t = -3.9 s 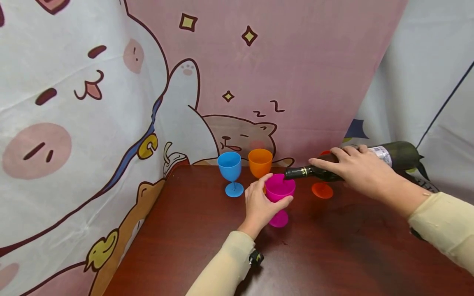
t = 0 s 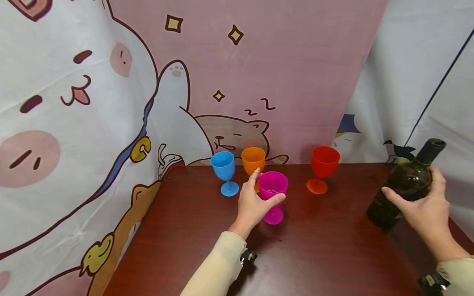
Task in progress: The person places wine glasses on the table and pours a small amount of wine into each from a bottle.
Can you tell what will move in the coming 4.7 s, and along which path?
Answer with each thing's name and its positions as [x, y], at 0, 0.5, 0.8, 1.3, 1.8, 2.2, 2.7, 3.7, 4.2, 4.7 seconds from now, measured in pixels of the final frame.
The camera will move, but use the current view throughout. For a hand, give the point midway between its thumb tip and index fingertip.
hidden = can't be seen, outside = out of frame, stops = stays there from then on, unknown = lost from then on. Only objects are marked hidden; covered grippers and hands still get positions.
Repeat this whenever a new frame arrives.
magenta plastic wine glass: [273, 193] [274, 193] [279, 191] [290, 173] [291, 167] stops
red plastic wine glass: [322, 168] [322, 168] [322, 168] [322, 168] [322, 168] [322, 168] [322, 168] [271, 196] [266, 197] [266, 197]
left hand: [277, 181] [281, 182] [288, 177] [298, 159] [299, 155] [309, 153] [333, 156] [279, 187] [273, 187] [273, 186]

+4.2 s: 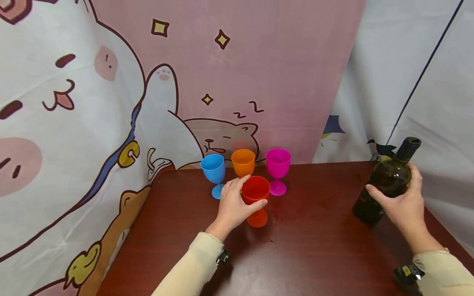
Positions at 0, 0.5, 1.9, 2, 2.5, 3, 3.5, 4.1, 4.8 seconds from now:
dark green wine bottle: [386, 183] [386, 183] [326, 166] [326, 164] [325, 162] [325, 161] [326, 160] [322, 167] [317, 157]
right hand: [396, 174] [395, 175] [307, 173] [307, 173] [303, 169] [303, 168] [305, 169] [301, 174] [321, 148]

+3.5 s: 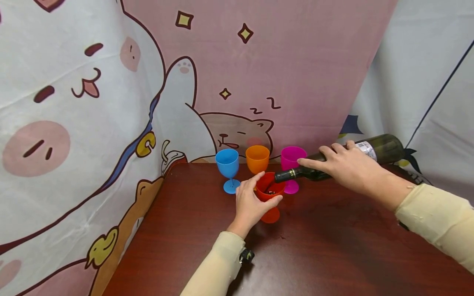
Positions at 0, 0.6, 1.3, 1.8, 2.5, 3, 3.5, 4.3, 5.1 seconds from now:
dark green wine bottle: [346, 160] [341, 166] [337, 156] [412, 168] [411, 186] [411, 191] stops
red plastic wine glass: [270, 194] [270, 195] [270, 194] [270, 194] [270, 194] [271, 194] [270, 194] [273, 193] [326, 182]
left hand: [279, 184] [278, 183] [278, 184] [278, 184] [277, 184] [278, 184] [279, 184] [282, 183] [337, 171]
right hand: [322, 167] [318, 173] [342, 147] [423, 158] [423, 177] [422, 182] [423, 186] stops

